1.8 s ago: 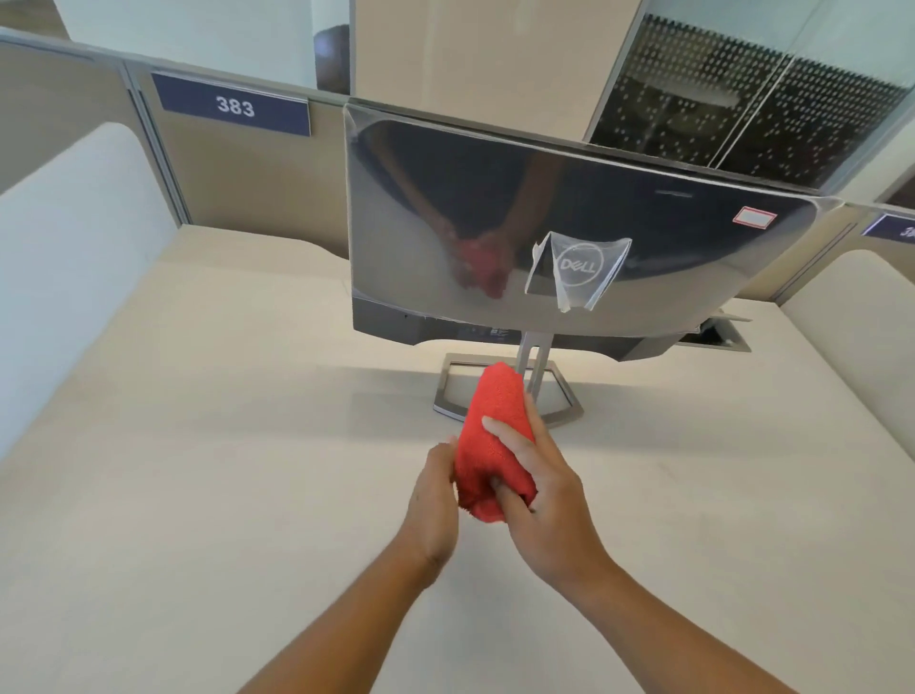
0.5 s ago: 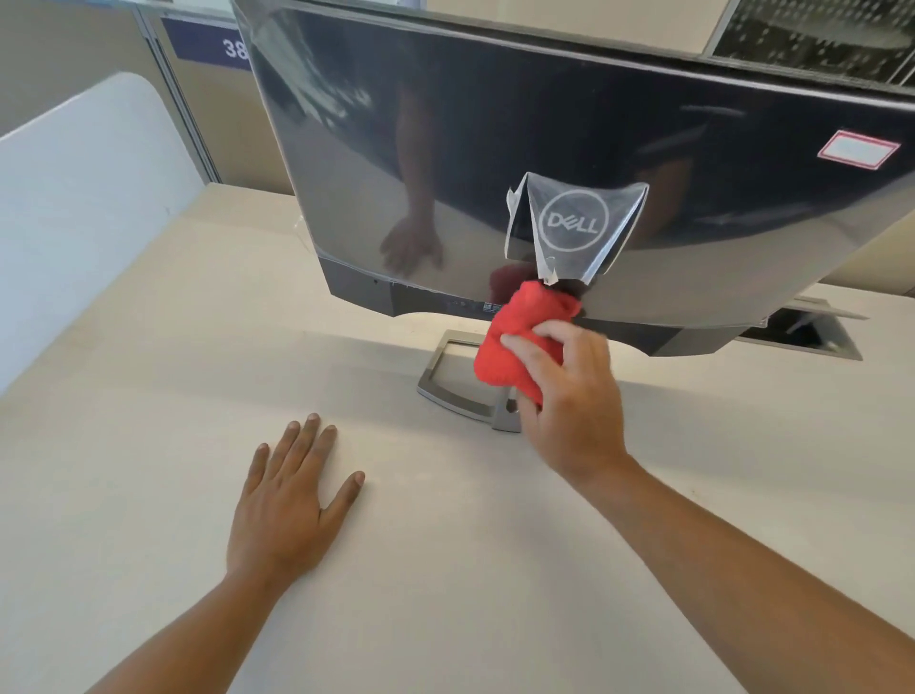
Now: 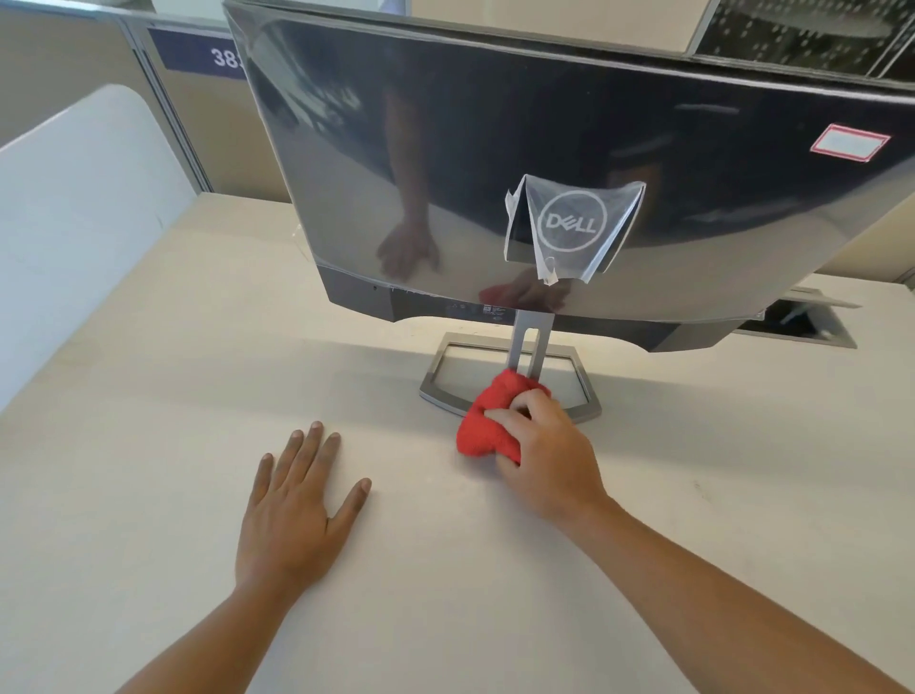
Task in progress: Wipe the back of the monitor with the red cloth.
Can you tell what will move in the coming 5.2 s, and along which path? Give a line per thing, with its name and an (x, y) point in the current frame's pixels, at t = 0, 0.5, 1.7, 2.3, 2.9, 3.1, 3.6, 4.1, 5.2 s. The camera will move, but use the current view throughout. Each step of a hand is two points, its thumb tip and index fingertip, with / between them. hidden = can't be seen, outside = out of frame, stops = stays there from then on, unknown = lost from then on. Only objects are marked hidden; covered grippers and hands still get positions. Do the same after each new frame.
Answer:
red cloth: (497, 416) (521, 433) (394, 385) (409, 398) (542, 447) (547, 419) (535, 434) (605, 425) (553, 444)
right hand: (500, 449)/(491, 410) (509, 462)/(503, 431) (413, 382)/(421, 355) (417, 400)/(406, 370) (566, 463)/(546, 421) (563, 435)/(545, 384) (517, 434)/(544, 389) (608, 419)/(599, 382) (556, 454)/(546, 412)

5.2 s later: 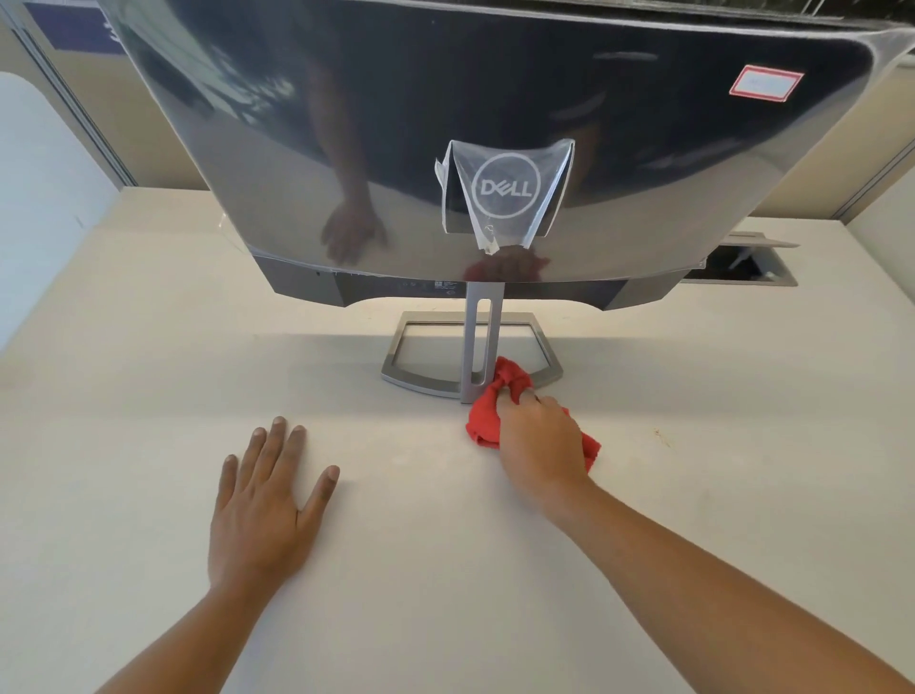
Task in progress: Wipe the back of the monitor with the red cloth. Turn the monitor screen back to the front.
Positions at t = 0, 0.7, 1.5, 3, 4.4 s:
red cloth: (515, 415) (533, 508) (558, 600) (494, 579) (494, 579)
black Dell monitor: (497, 169) (497, 169) (497, 169) (497, 169) (470, 237)
left hand: (327, 470)/(296, 425) (513, 492)/(522, 499) (478, 543)/(464, 521) (384, 322)/(377, 209) (475, 22)/(396, 10)
right hand: (520, 422)/(508, 382) (539, 534)/(516, 504) (586, 519)/(574, 507) (530, 330)/(574, 247) (190, 150)/outside

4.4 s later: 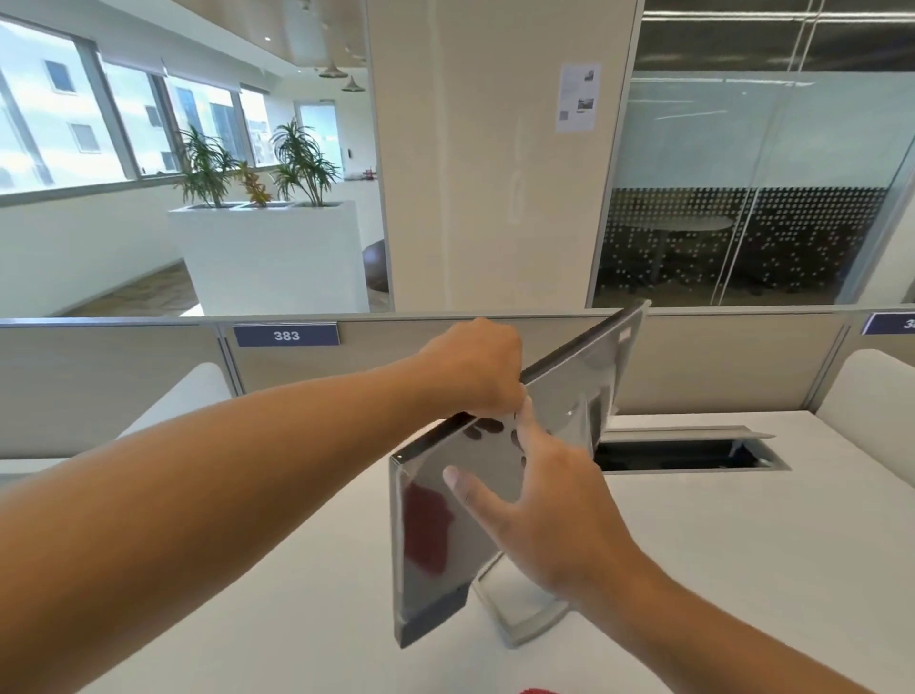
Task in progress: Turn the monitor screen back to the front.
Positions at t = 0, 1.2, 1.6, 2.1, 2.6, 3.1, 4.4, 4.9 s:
black Dell monitor: (518, 465) (622, 464) (619, 436) (547, 434) (517, 419) (512, 424) (497, 409) (497, 409)
left hand: (514, 380)/(487, 388) (479, 342)/(498, 305) (456, 353)/(458, 346) (416, 357)/(420, 338) (394, 370)/(396, 344) (408, 370)/(410, 351) (441, 336)/(430, 303) (486, 369)/(477, 328)
right hand: (445, 464)/(502, 379) (757, 424)/(735, 396) (794, 404)/(769, 386) (763, 352)/(734, 344) (713, 335)/(685, 323) (686, 344)/(673, 333) (633, 333)/(627, 314) (586, 392)/(586, 345)

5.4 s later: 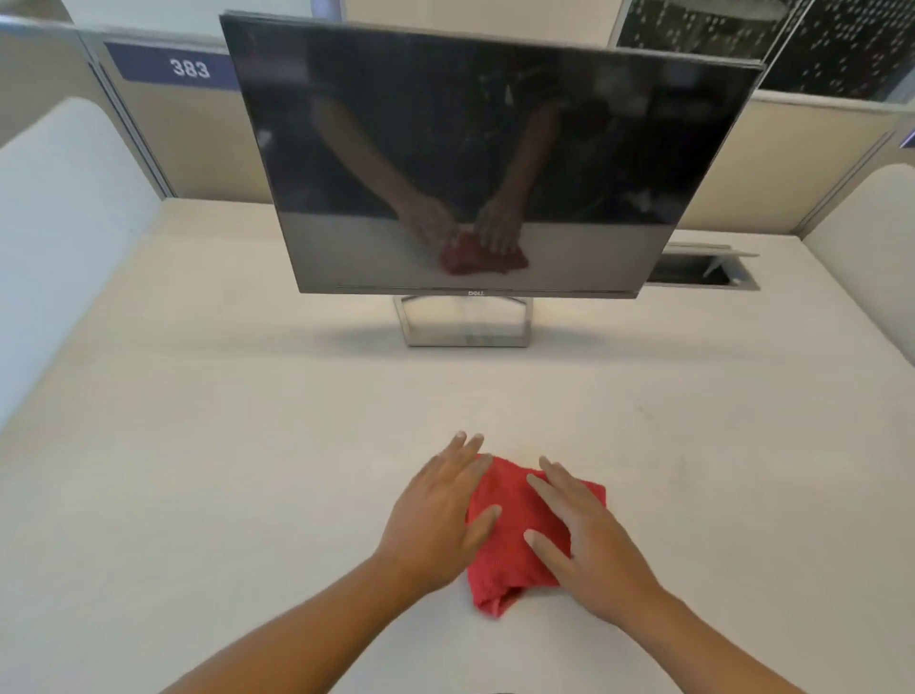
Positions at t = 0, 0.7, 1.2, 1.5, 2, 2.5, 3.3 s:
red cloth: (523, 532) (513, 554) (500, 524) (491, 525) (456, 482) (476, 454) (544, 483)
left hand: (501, 501)/(493, 447) (485, 549)/(477, 482) (486, 506)/(452, 452) (482, 496)/(488, 485) (454, 472)/(449, 448) (467, 443)/(470, 452) (562, 466)/(550, 454)
right hand: (524, 530)/(525, 467) (520, 571)/(540, 552) (478, 495)/(492, 485) (467, 471)/(470, 453) (456, 484)/(463, 385) (513, 422)/(507, 422) (560, 488)/(570, 430)

